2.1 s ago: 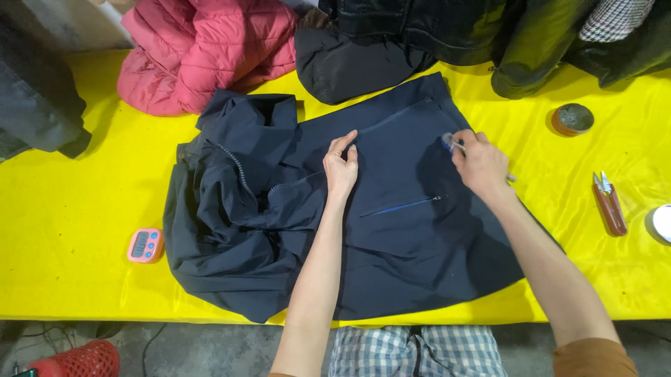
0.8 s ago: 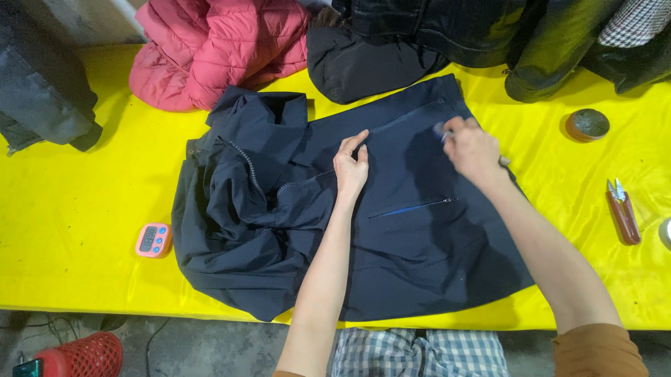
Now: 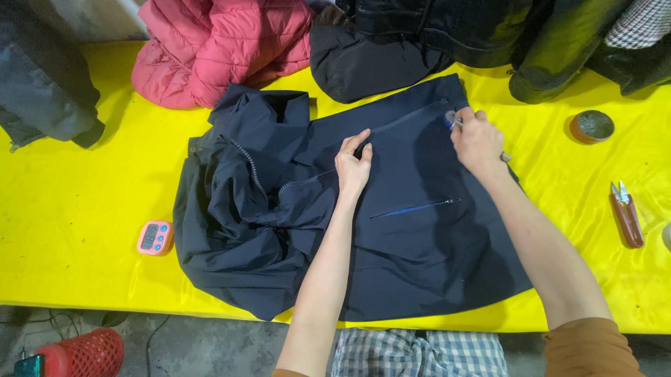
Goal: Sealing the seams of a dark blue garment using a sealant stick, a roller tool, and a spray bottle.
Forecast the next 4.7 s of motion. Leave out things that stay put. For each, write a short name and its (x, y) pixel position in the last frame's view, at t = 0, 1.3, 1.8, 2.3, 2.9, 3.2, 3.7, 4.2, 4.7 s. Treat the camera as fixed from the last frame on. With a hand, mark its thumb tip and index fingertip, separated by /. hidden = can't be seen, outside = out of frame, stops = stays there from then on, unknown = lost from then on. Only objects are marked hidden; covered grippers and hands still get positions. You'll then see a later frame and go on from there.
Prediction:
wooden-handled applicator with round blue head: (464, 129) (465, 163) (416, 191) (442, 179) (451, 166) (395, 153) (440, 154) (439, 128) (400, 137)
right hand: (455, 130)/(457, 117) (457, 166)/(455, 151) (413, 192)/(409, 179) (435, 181)/(433, 167) (443, 169)/(441, 155) (391, 157)/(387, 144) (432, 159)/(433, 147) (430, 131)/(431, 118) (395, 138)/(394, 125)

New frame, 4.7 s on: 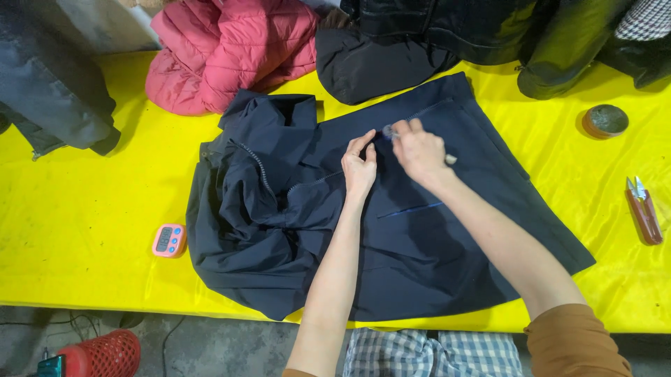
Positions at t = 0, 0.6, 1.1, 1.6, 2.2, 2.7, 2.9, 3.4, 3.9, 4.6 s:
wooden-handled applicator with round blue head: (405, 139) (410, 144) (475, 137) (414, 168) (405, 182) (459, 152) (415, 166) (462, 127) (610, 132) (619, 138)
right hand: (399, 141)/(399, 128) (405, 148)/(405, 136) (465, 139)/(469, 126) (406, 170)/(404, 157) (400, 185)/(397, 170) (449, 154)/(451, 140) (408, 169)/(406, 155) (456, 126)/(457, 114) (600, 117)/(614, 113) (652, 202)/(662, 198)

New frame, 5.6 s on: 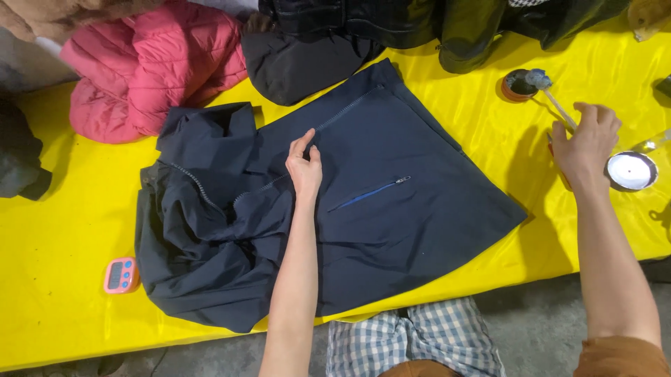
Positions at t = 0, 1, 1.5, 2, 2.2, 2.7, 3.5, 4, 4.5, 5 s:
small clear spray bottle with white top: (657, 141) hidden hidden (590, 67) (432, 102) (362, 152) (364, 150) (392, 138) (362, 104) (341, 134)

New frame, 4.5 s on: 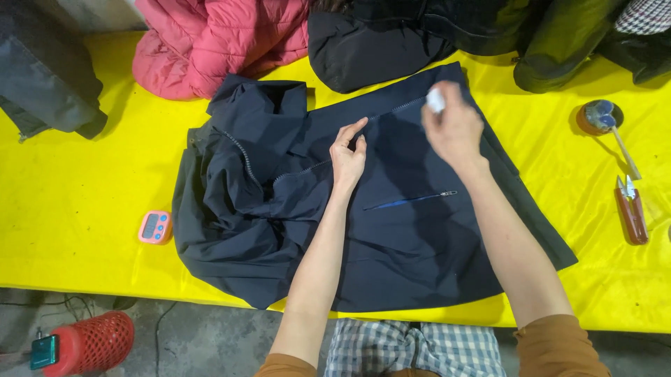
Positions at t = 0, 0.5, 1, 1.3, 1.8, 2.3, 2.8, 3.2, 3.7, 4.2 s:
small clear spray bottle with white top: (437, 107) (414, 132) (486, 144) (454, 119) (444, 117) (462, 140) (426, 113) (419, 130) (381, 148) (450, 164)
right hand: (428, 114)/(435, 97) (400, 139)/(404, 123) (469, 150)/(475, 136) (448, 120)/(454, 110) (441, 115)/(446, 100) (454, 141)/(461, 126) (422, 113)/(426, 103) (410, 140)/(410, 125) (376, 146)/(379, 131) (448, 160)/(451, 148)

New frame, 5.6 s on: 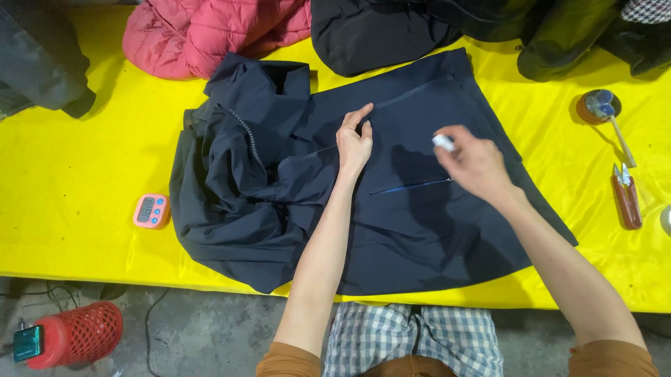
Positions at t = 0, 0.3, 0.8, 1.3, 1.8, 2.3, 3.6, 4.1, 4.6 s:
small clear spray bottle with white top: (447, 145) (485, 136) (405, 128) (413, 134) (466, 131) (414, 104) outside outside hidden
right hand: (439, 154)/(440, 137) (468, 147)/(472, 130) (396, 136)/(397, 118) (407, 138)/(408, 122) (462, 127)/(469, 112) (410, 104)/(415, 91) (669, 151)/(663, 170) (654, 158)/(659, 173) (660, 143)/(645, 165)

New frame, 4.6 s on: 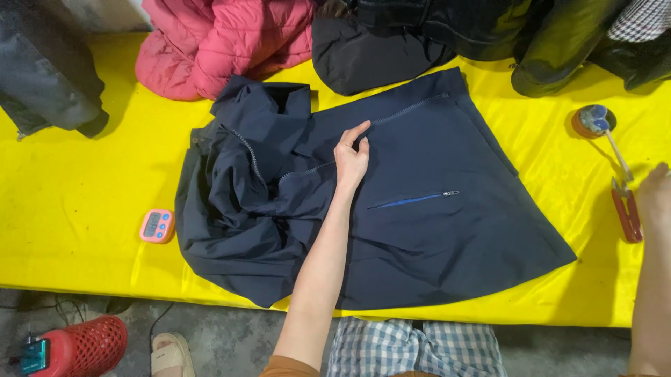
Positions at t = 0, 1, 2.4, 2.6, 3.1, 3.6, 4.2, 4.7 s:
wooden-handled applicator with round blue head: (608, 134) (598, 127) (404, 150) (411, 149) (412, 152) (412, 156) (412, 156) (405, 154)
left hand: (364, 138)/(370, 121) (363, 137)/(369, 121) (395, 135)/(391, 118) (405, 148)/(401, 123) (405, 152)/(399, 127) (408, 158)/(406, 134) (404, 156)/(402, 142) (392, 152)/(383, 133)
right hand: (659, 156)/(646, 178) (598, 153)/(602, 108) (410, 164)/(406, 141) (414, 166)/(410, 143) (416, 170)/(414, 145) (415, 170)/(414, 146) (411, 169)/(414, 146) (409, 172)/(407, 150)

